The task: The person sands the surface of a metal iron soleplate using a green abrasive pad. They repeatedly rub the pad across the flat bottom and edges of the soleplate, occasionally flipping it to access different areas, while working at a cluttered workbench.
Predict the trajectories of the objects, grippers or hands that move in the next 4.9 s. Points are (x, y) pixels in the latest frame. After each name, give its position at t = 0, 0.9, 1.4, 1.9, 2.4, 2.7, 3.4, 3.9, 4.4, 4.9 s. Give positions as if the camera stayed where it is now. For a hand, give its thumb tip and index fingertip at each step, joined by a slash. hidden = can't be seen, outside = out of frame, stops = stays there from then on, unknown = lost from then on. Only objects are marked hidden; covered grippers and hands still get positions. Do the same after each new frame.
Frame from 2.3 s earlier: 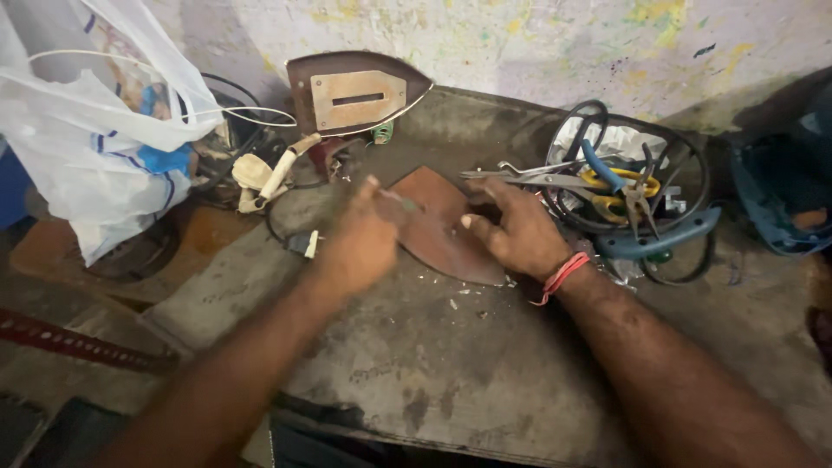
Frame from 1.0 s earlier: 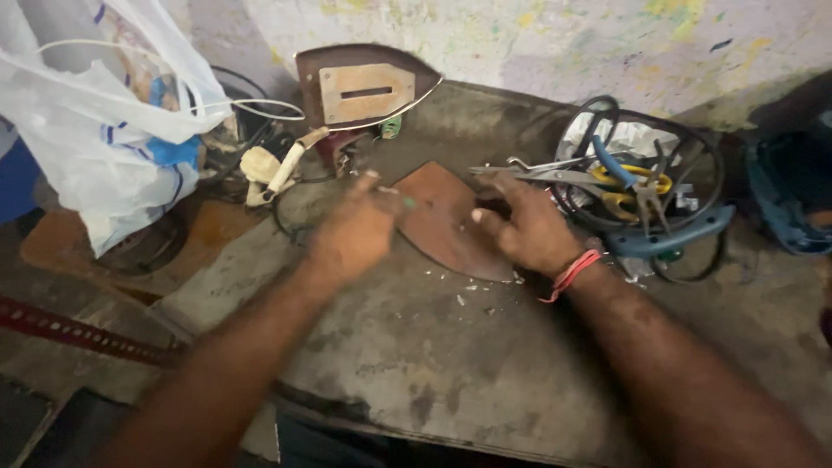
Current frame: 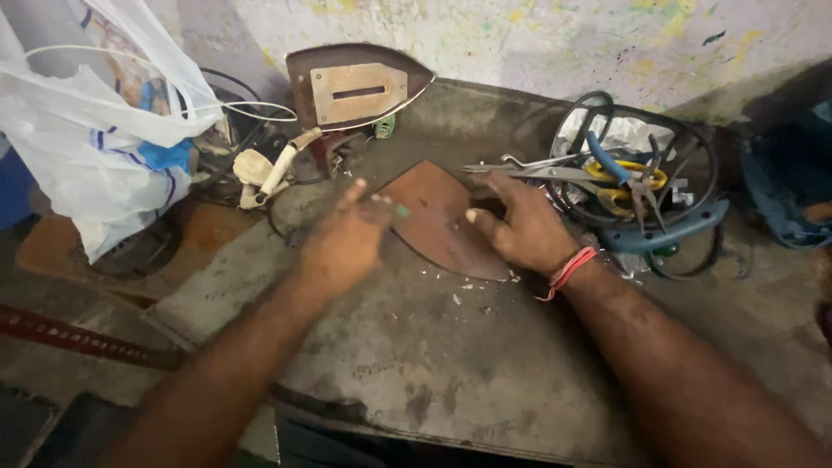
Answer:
green-backed reddish-brown sandpaper piece: (393, 208) (410, 212) (404, 211) (390, 195) (415, 218) (436, 234) (415, 226) (434, 212) (433, 198) (431, 187)
left hand: (384, 256)/(395, 204) (392, 240)/(410, 217) (395, 243)/(407, 219) (385, 225)/(392, 199) (406, 261)/(430, 220) (423, 272)/(433, 246) (397, 260)/(419, 235) (427, 229)/(432, 198) (438, 226)/(416, 158) (422, 211)/(385, 155)
right hand: (475, 218)/(472, 179) (476, 217)/(471, 176) (474, 217)/(472, 174) (474, 215)/(472, 171) (475, 217)/(474, 175) (473, 215)/(472, 174) (473, 216)/(468, 172) (461, 221)/(460, 181) (479, 194)/(466, 171) (464, 200)/(461, 198)

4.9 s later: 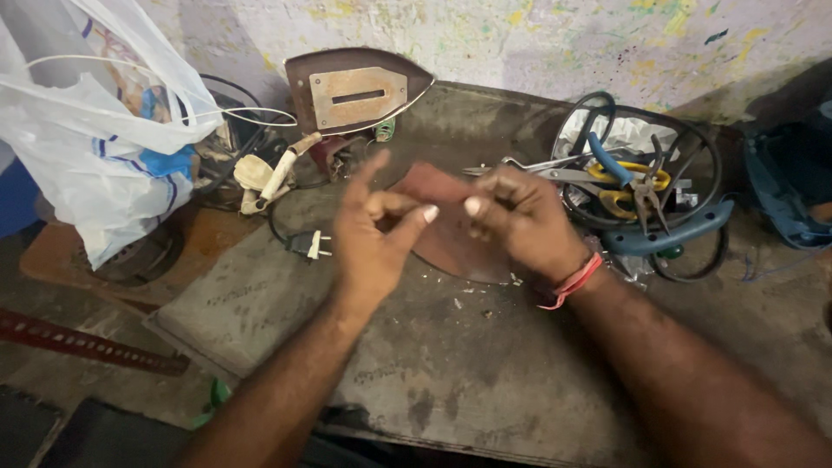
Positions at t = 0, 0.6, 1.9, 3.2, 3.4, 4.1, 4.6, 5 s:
green-backed reddish-brown sandpaper piece: (433, 190) (443, 195) (431, 221) (445, 198) (423, 232) (441, 207) (427, 210) (414, 218)
left hand: (424, 215)/(386, 158) (445, 218)/(454, 203) (411, 271)/(443, 231) (465, 262)/(454, 201) (435, 306)/(430, 233) (470, 279)/(440, 207) (462, 299)/(430, 213) (444, 309)/(416, 222)
right hand: (466, 203)/(464, 200) (454, 227)/(454, 255) (480, 205)/(480, 200) (480, 203)/(475, 186) (481, 202)/(476, 186) (479, 202)/(475, 182) stops

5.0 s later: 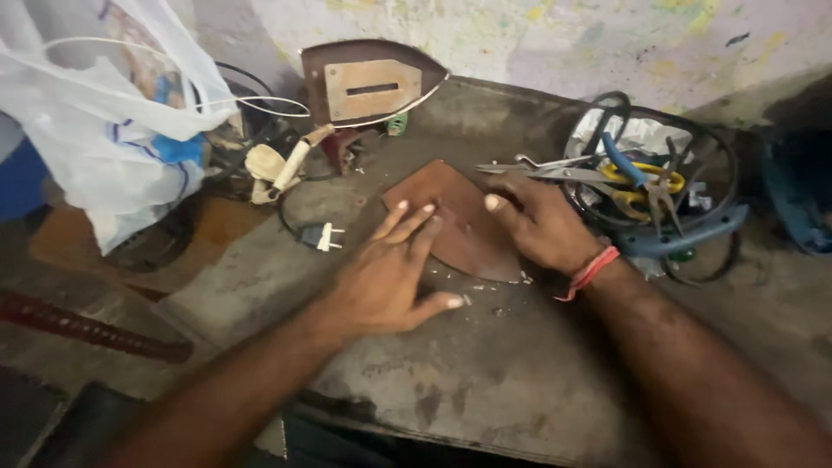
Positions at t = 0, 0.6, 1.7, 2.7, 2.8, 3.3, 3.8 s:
left hand: (458, 304)/(433, 216) (454, 308)/(431, 221) (466, 321)/(443, 232) (467, 330)/(439, 230) (470, 321)/(443, 225) (471, 334)/(447, 227) (469, 338)/(441, 225)

